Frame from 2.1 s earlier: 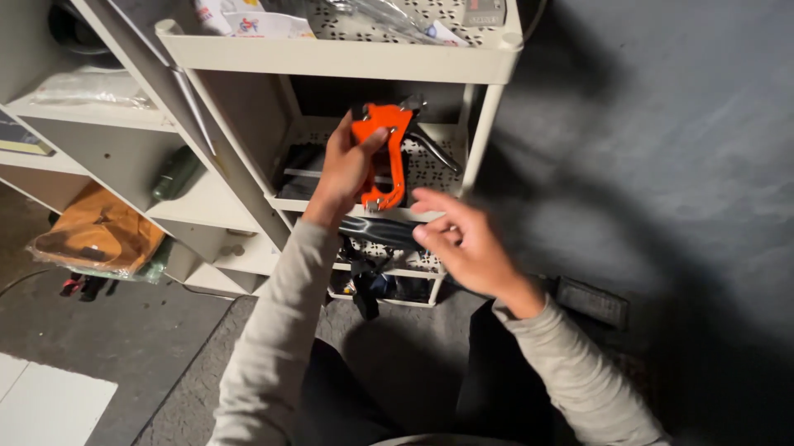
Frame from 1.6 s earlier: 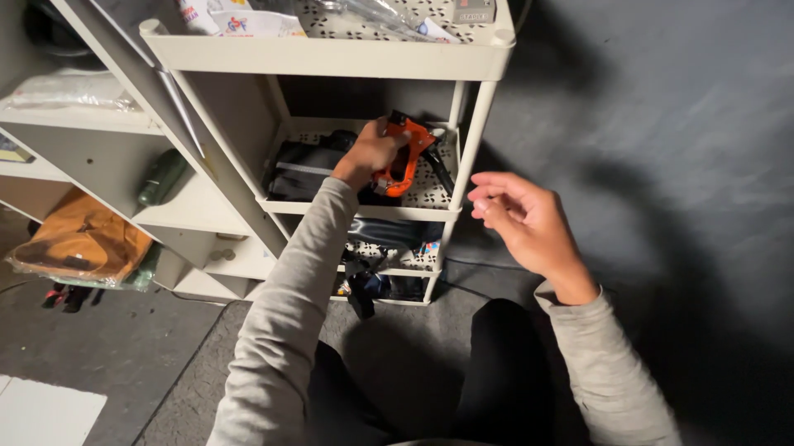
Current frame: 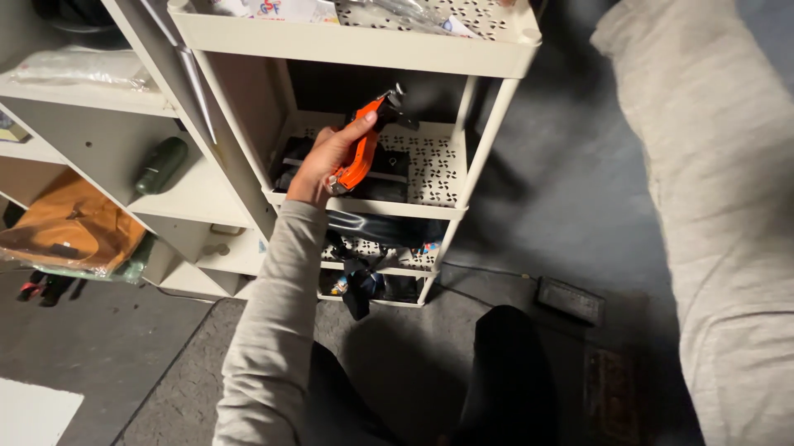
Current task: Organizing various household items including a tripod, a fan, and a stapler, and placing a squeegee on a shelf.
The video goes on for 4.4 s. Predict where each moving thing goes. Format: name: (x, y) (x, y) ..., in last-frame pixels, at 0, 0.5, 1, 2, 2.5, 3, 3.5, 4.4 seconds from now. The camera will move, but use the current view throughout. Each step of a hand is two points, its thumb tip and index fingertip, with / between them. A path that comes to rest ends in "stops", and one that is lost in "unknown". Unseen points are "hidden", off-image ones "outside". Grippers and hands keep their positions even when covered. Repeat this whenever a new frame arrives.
orange staple gun: (363, 144) (385, 146) (405, 166) (431, 160) (426, 181) (431, 192) (421, 154) (423, 175)
small gray box of staples: hidden (480, 104) (438, 177) hidden hidden hidden hidden hidden
left hand: (371, 118)/(368, 140) (378, 124)/(399, 134) (398, 143)/(413, 153) (426, 159)/(400, 139) (425, 145)/(410, 132) (427, 152)/(415, 137) (413, 166)/(405, 134) (401, 185)/(399, 171)

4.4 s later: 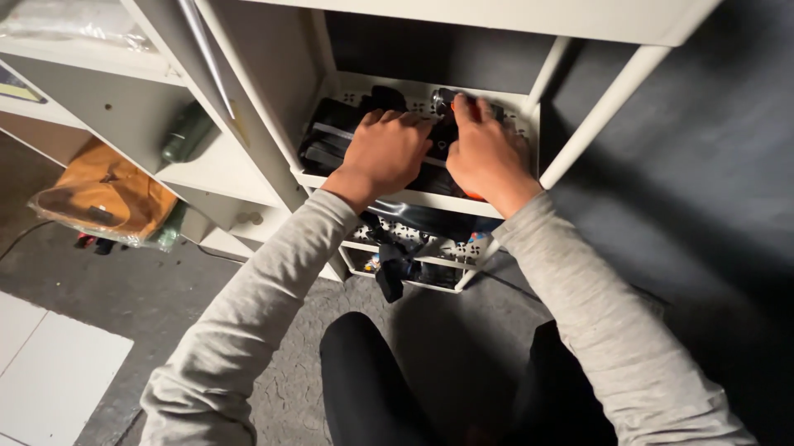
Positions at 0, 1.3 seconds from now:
orange staple gun: (454, 134) (423, 97)
black pouch with gray stripe: (360, 144) (385, 136)
left hand: (428, 146)/(426, 128) (426, 146)/(381, 103)
right hand: (459, 147)/(462, 94) (423, 94)/(392, 77)

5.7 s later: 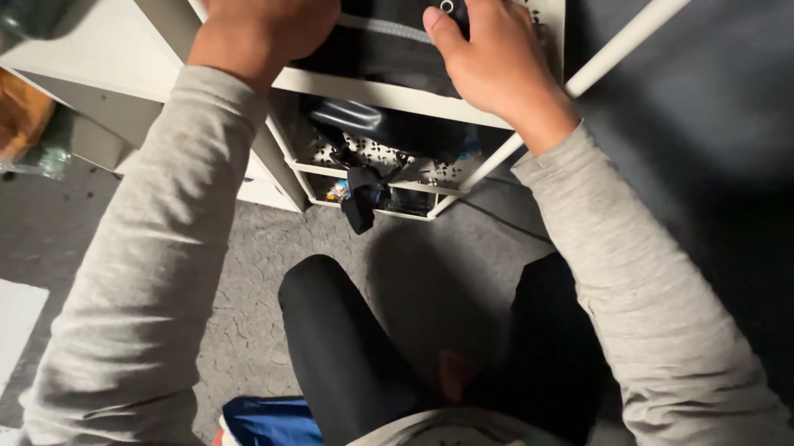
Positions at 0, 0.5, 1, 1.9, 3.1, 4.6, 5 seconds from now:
black pouch with gray stripe: (372, 40) (361, 22) (365, 25) (373, 29) (361, 21) hidden hidden
right hand: (432, 17)/outside outside unknown

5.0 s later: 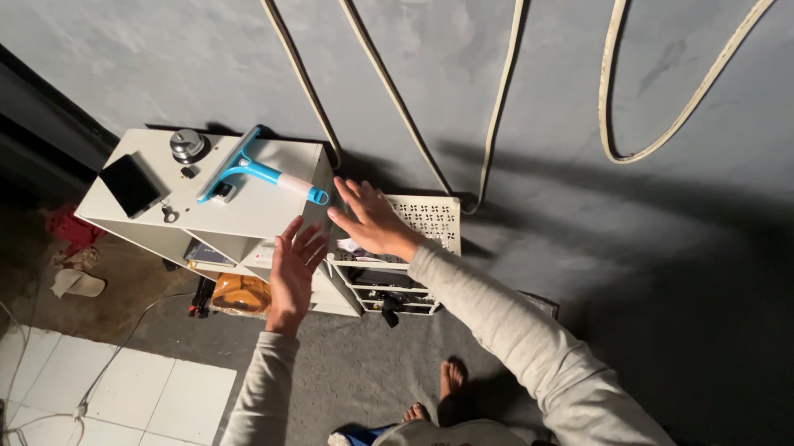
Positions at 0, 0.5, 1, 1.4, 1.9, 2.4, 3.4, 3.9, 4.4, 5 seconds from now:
clear pack of forks: (407, 254) (407, 254) (407, 254) (407, 254) (398, 249) (390, 244) (392, 218) (394, 220) (388, 224) (398, 243)
left hand: (281, 237)/(303, 217) (284, 216)/(314, 194) (354, 209)/(344, 191) (387, 253)/(376, 224) (409, 297)/(399, 285) (376, 239)/(385, 240) (342, 175)/(368, 156) (354, 174)/(375, 156) (364, 185)/(366, 165) (344, 212)/(350, 199)
right hand: (333, 221)/(340, 180) (363, 199)/(369, 173) (376, 224)/(384, 183) (398, 248)/(400, 208) (404, 255)/(408, 243) (394, 248)/(392, 252) (453, 232)/(422, 225) (425, 238)/(412, 244) (421, 247)/(420, 244) (440, 253)/(440, 243)

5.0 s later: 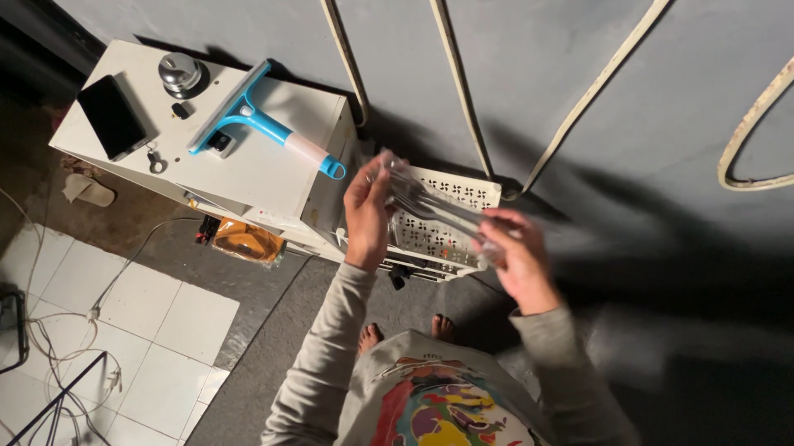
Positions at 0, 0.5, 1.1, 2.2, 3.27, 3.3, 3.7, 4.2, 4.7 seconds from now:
clear pack of forks: (437, 208) (484, 219) (463, 210) (465, 215) (451, 205) (451, 204) (449, 197) (460, 204) (460, 204)
left hand: (381, 171)/(388, 154) (436, 258)/(444, 242) (453, 256)/(449, 252) (423, 224)/(430, 217) (411, 187)/(410, 179) (412, 188)/(410, 178) (432, 213)/(435, 183) (437, 229)/(438, 192) (430, 250)/(423, 216)
right hand: (486, 228)/(487, 215) (523, 167)/(522, 163) (477, 193)/(477, 178) (497, 208)/(498, 209) (486, 225)/(495, 205) (484, 223)/(490, 202) (443, 230)/(458, 194) (439, 229)/(458, 195) (433, 215)/(433, 183)

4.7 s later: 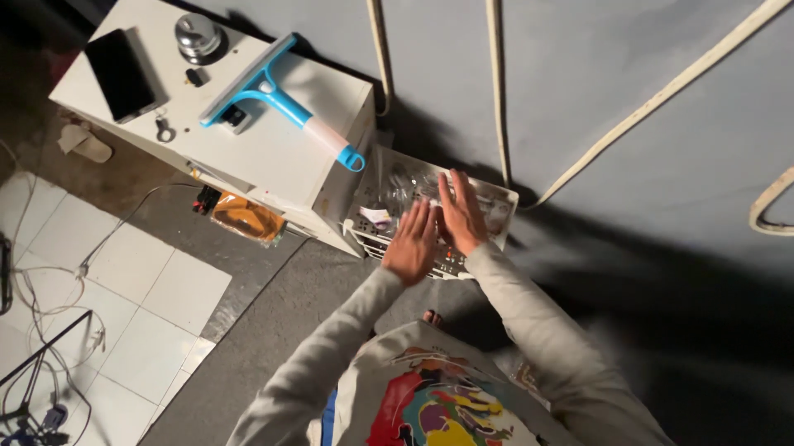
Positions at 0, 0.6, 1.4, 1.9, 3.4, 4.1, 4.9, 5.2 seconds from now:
clear pack of spoons: (399, 193) (401, 197) (427, 224) (442, 205) (447, 214) (460, 216) (460, 216) hidden
clear plastic packet with label: (376, 193) (376, 193) (376, 193) (376, 193) (376, 193) (376, 193) (384, 187) (414, 203)
left hand: (433, 246)/(430, 210) (365, 324)/(360, 294) (395, 187)/(405, 197) (424, 174)/(432, 153) (420, 226)/(421, 204) (334, 278)/(330, 267) (351, 268)/(339, 244) (401, 213)/(372, 182)
right hand: (439, 210)/(444, 177) (405, 208)/(418, 180) (423, 223)/(431, 197) (445, 223)/(450, 210) (464, 232)/(465, 217) (398, 186)/(374, 160) (393, 166)/(396, 145) (437, 174)/(438, 170)

